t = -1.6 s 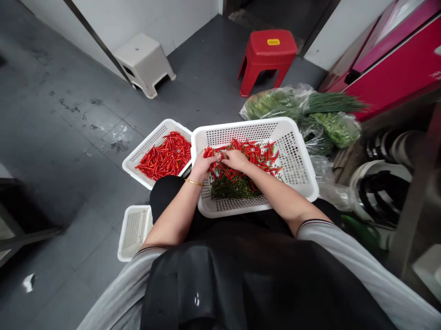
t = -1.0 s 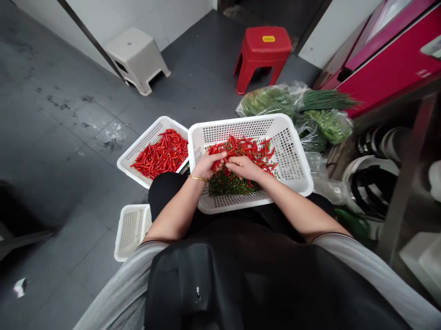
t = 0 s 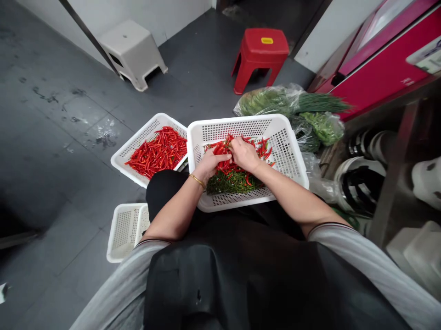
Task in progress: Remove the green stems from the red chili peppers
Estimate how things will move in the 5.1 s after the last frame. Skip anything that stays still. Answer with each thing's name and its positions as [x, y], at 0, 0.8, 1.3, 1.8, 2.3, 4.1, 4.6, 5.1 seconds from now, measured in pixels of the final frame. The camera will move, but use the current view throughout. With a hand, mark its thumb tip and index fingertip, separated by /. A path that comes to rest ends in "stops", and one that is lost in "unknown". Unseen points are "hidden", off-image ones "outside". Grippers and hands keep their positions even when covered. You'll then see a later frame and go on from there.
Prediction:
bunch of red chili peppers: [221, 163] [215, 162] [212, 160] [221, 164] [211, 155] hidden hidden hidden
left hand: [233, 158]/[228, 151] [226, 155]/[222, 150] [220, 156]/[218, 151] [229, 162]/[227, 155] [221, 152]/[217, 147] unknown
right hand: [230, 150]/[229, 149] [233, 149]/[235, 146] [232, 151]/[231, 149] [231, 179]/[229, 181] [230, 144]/[229, 145] [251, 171]/[250, 171] [248, 149]/[248, 152] [240, 153]/[239, 155]

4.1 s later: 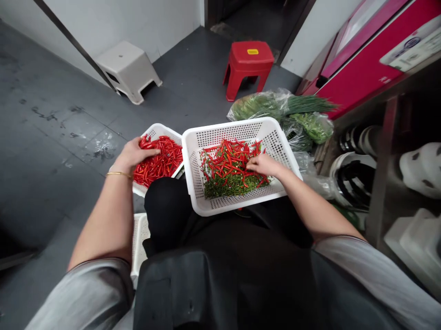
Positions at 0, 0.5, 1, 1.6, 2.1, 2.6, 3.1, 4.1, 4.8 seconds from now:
bunch of red chili peppers: hidden hidden hidden [234, 158] [234, 166] [226, 163] [235, 170] [229, 170] [221, 168]
right hand: [247, 173]/[247, 173] [243, 152]/[243, 154] [236, 156]/[235, 158] [240, 152]/[245, 154] [243, 162]/[246, 164] [259, 176]/[259, 174] [253, 173]/[254, 173] [254, 181]/[248, 181] [240, 170]/[244, 169]

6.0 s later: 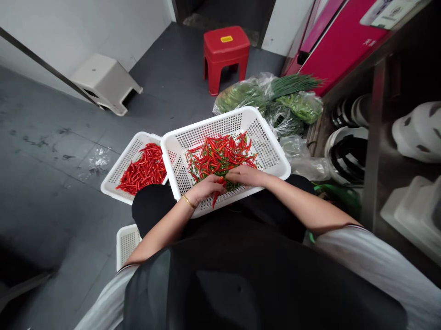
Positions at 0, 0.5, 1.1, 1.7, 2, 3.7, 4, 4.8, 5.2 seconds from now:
bunch of red chili peppers: [217, 189] [212, 178] [214, 170] [206, 172] [221, 168] [208, 175] [214, 177] [206, 176] [218, 174]
left hand: [226, 193]/[220, 191] [220, 179]/[218, 180] [226, 166]/[222, 168] [214, 164]/[215, 163] [230, 175]/[227, 169] [214, 166]/[211, 169] [223, 165]/[217, 169] [214, 167]/[210, 171] [232, 173]/[228, 171]
right hand: [224, 175]/[235, 183] [238, 167]/[239, 163] [224, 175]/[230, 179] [240, 155]/[241, 156] [233, 167]/[234, 170] unknown

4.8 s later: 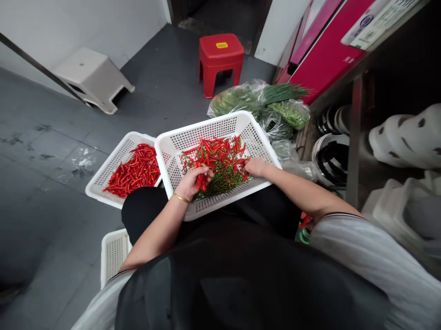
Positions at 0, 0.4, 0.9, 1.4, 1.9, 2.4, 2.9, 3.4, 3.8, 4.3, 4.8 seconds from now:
bunch of red chili peppers: [202, 178] [214, 176] [208, 179] [201, 173] [212, 176] [206, 175] [211, 175] [206, 175] [214, 175] [207, 175] [203, 176]
left hand: [210, 170]/[206, 173] [228, 176]/[224, 174] [215, 168]/[212, 171] [207, 163]/[209, 163] [227, 181]/[222, 178] [212, 167]/[212, 167] [222, 172]/[220, 170] [216, 171]/[217, 168] [223, 177]/[222, 175] [212, 164]/[210, 165] [209, 166]/[208, 168]
right hand: [249, 171]/[248, 172] [227, 182]/[231, 185] [222, 195]/[225, 199] [238, 155]/[243, 159] [225, 190]/[232, 192] [235, 150]/[239, 152] [222, 173]/[227, 178] [235, 155]/[239, 157] [222, 169]/[229, 172] [223, 153]/[227, 157] [242, 158]/[243, 156]

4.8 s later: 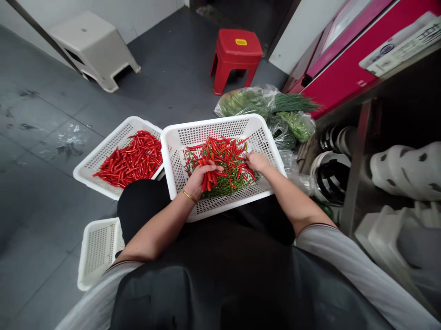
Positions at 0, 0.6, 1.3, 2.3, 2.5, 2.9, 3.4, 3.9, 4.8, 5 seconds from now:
bunch of red chili peppers: [209, 176] [209, 178] [209, 176] [215, 187] [216, 187] [206, 176] [205, 174] [207, 178] [208, 176] [200, 173]
left hand: [217, 167]/[215, 168] [221, 170]/[218, 169] [216, 165]/[215, 171] [229, 189]/[224, 185] [228, 183]/[226, 182] [215, 168]/[215, 168] [214, 166]/[213, 162] [214, 168]/[214, 168] [217, 172]/[215, 168] [205, 164]/[204, 165]
right hand: [246, 162]/[247, 160] [243, 161]/[245, 160] [228, 162]/[230, 168] [221, 178]/[232, 184] [226, 167]/[231, 172] [222, 153]/[225, 153] [214, 154]/[220, 155] [227, 160]/[227, 162] [219, 170]/[221, 173] [209, 155]/[212, 153]

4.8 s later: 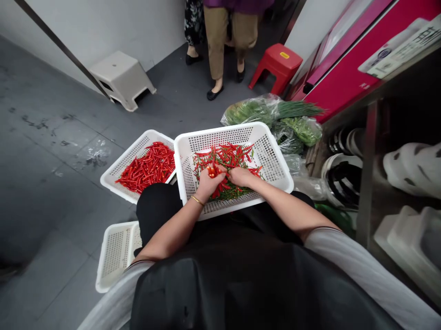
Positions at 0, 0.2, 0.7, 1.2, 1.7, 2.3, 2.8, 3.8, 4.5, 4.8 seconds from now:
bunch of red chili peppers: [216, 178] [208, 176] [184, 168] hidden hidden hidden hidden hidden hidden hidden
bunch of red chili peppers: hidden hidden hidden hidden hidden [218, 186] [202, 164] [203, 170] [212, 171] [214, 173]
left hand: [224, 173]/[222, 170] [212, 167]/[212, 168] [190, 160]/[191, 159] unknown
right hand: [226, 174]/[228, 176] [216, 160]/[219, 158] [231, 171]/[234, 174] [227, 163]/[232, 169] [232, 169]/[234, 176] [224, 195]/[229, 199] [217, 165]/[218, 166] [223, 164]/[221, 165] [223, 179]/[225, 180] [220, 180]/[227, 188]

